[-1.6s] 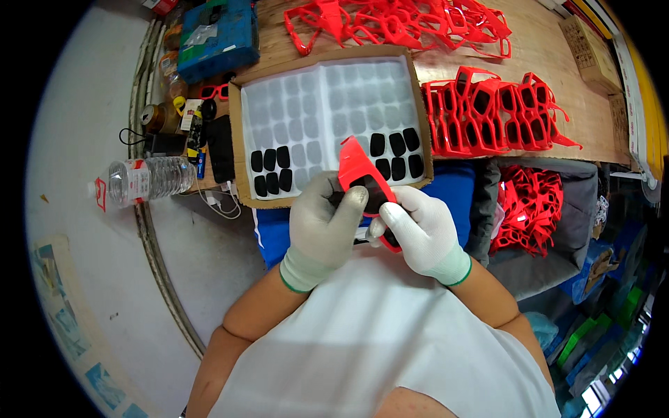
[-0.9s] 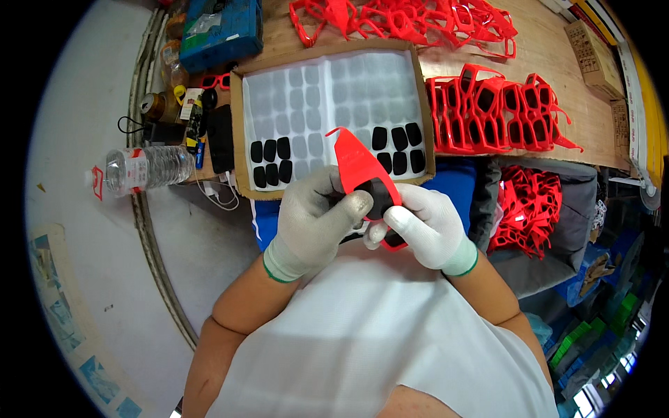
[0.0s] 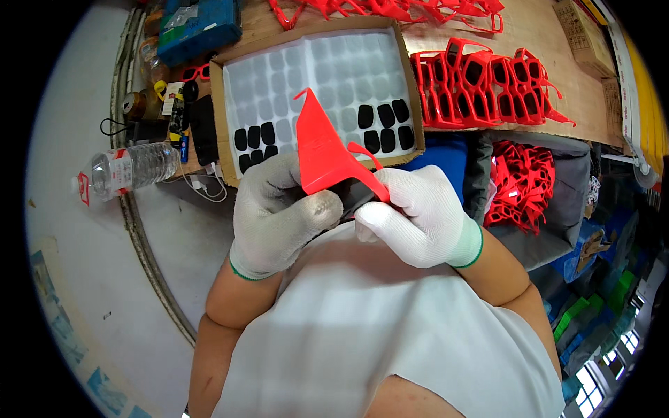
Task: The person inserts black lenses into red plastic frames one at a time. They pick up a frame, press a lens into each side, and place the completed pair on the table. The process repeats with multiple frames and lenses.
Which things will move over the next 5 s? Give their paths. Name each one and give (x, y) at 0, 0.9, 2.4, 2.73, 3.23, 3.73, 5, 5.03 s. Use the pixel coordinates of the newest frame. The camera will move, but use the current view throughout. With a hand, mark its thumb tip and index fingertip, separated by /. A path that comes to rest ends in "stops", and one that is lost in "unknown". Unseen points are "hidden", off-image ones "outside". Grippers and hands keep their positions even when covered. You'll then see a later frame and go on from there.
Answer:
red plastic sunglasses frame: (337, 162) (339, 152) (313, 158) (360, 200) (345, 177) (343, 123) (339, 151) (339, 150)
black lens: (353, 193) (345, 170) (291, 149) (344, 155) (346, 164) hidden (342, 161) (343, 161)
left hand: (328, 209)/(337, 187) (336, 175)/(336, 162) (289, 143)/(289, 132) (343, 165)/(339, 150) (341, 172)/(333, 157) (307, 139)/(300, 114) (341, 169)/(335, 170) (340, 169)/(334, 170)
right hand: (360, 217)/(362, 218) (360, 185)/(355, 187) (393, 197)/(387, 166) (362, 167)/(343, 161) (356, 174)/(364, 182) (373, 156)/(365, 136) (355, 175)/(361, 175) (354, 175)/(361, 174)

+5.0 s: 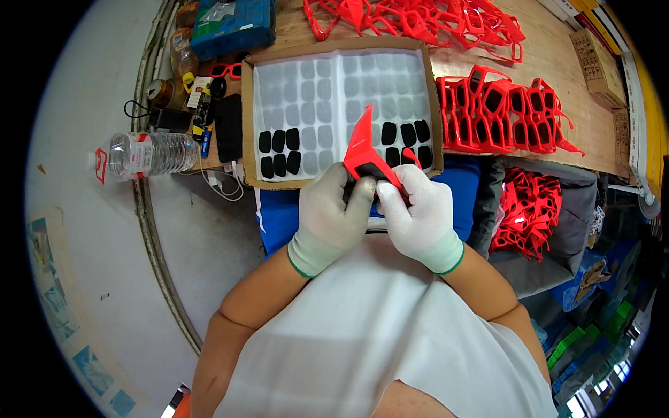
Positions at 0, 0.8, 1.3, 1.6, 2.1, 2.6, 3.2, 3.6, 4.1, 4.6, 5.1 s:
red plastic sunglasses frame: (371, 160) (408, 156) (560, 104) (551, 101) (551, 113) stops
red plastic sunglasses frame: (321, 18) (321, 18) (300, 14) (281, 0) (364, 150) (361, 160) (377, 155) (383, 158) (379, 161) (380, 166) (378, 170)
black lens: (370, 171) (413, 169) (564, 101) hidden hidden hidden hidden hidden hidden hidden hidden
black lens: (389, 133) (389, 133) (389, 133) (389, 133) (389, 133) (387, 136) (389, 159) (391, 166) (384, 171) (386, 176) (382, 178)
left hand: (367, 179)/(360, 179) (366, 160)/(372, 137) (303, 18)/(298, 12) outside (363, 185)/(363, 175) (355, 190)/(360, 183) (375, 172)/(377, 170) (375, 177)/(377, 182) (372, 185)/(368, 185) (370, 190)/(374, 193) (362, 189)/(371, 184)
right hand: (380, 186)/(386, 186) (422, 170)/(427, 180) (570, 111)/(572, 106) (553, 108)/(559, 109) (395, 141)/(400, 128) (387, 144)/(395, 130) (399, 161)/(404, 151) (400, 166)/(384, 168) (391, 169)/(386, 178) (396, 176)/(378, 176) (393, 181)/(385, 186)

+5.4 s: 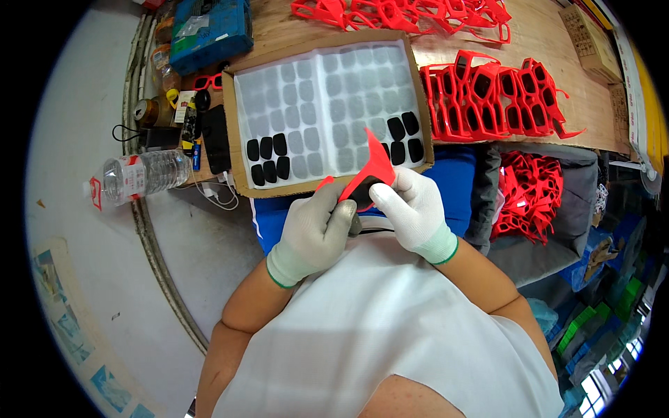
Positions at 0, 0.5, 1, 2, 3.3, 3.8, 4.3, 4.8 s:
red plastic sunglasses frame: (366, 176) (362, 179) (364, 175) (367, 183) (389, 159) (379, 161) (360, 166) (359, 162)
black lens: (365, 191) (363, 188) (363, 190) (365, 195) (394, 195) (388, 197) (383, 212) (381, 212)
black lens: (279, 144) (279, 144) (279, 144) (279, 144) (281, 140) (336, 168) (362, 178) (361, 171)
left hand: (350, 203)/(356, 193) (349, 202)/(360, 195) (356, 204)/(357, 197) (353, 214)/(353, 197) (281, 146)/(271, 139) (335, 169)/(332, 158) (347, 179)/(355, 167) (350, 173)/(353, 165)
right hand: (375, 188)/(367, 188) (379, 181)/(361, 176) (377, 188)/(368, 185) (382, 190)/(405, 148) (396, 201)/(386, 140) (390, 198)/(373, 156) (379, 190)/(365, 192) (376, 182)/(359, 180)

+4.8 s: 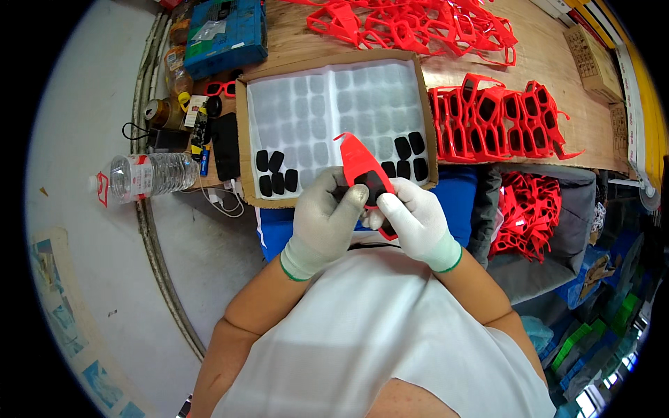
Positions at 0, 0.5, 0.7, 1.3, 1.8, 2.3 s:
black lens: (370, 188) (366, 187) (369, 190) (367, 206) (361, 193) (361, 198)
left hand: (360, 189)/(362, 183) (356, 181)/(358, 179) (361, 187)/(362, 182) (352, 209)/(359, 202) (354, 194)/(355, 189) (351, 199)/(352, 186)
right hand: (384, 200)/(368, 197) (381, 200)/(372, 196) (383, 202)/(374, 198) (378, 221)/(369, 226) (363, 210)/(375, 219) (374, 209)/(372, 213)

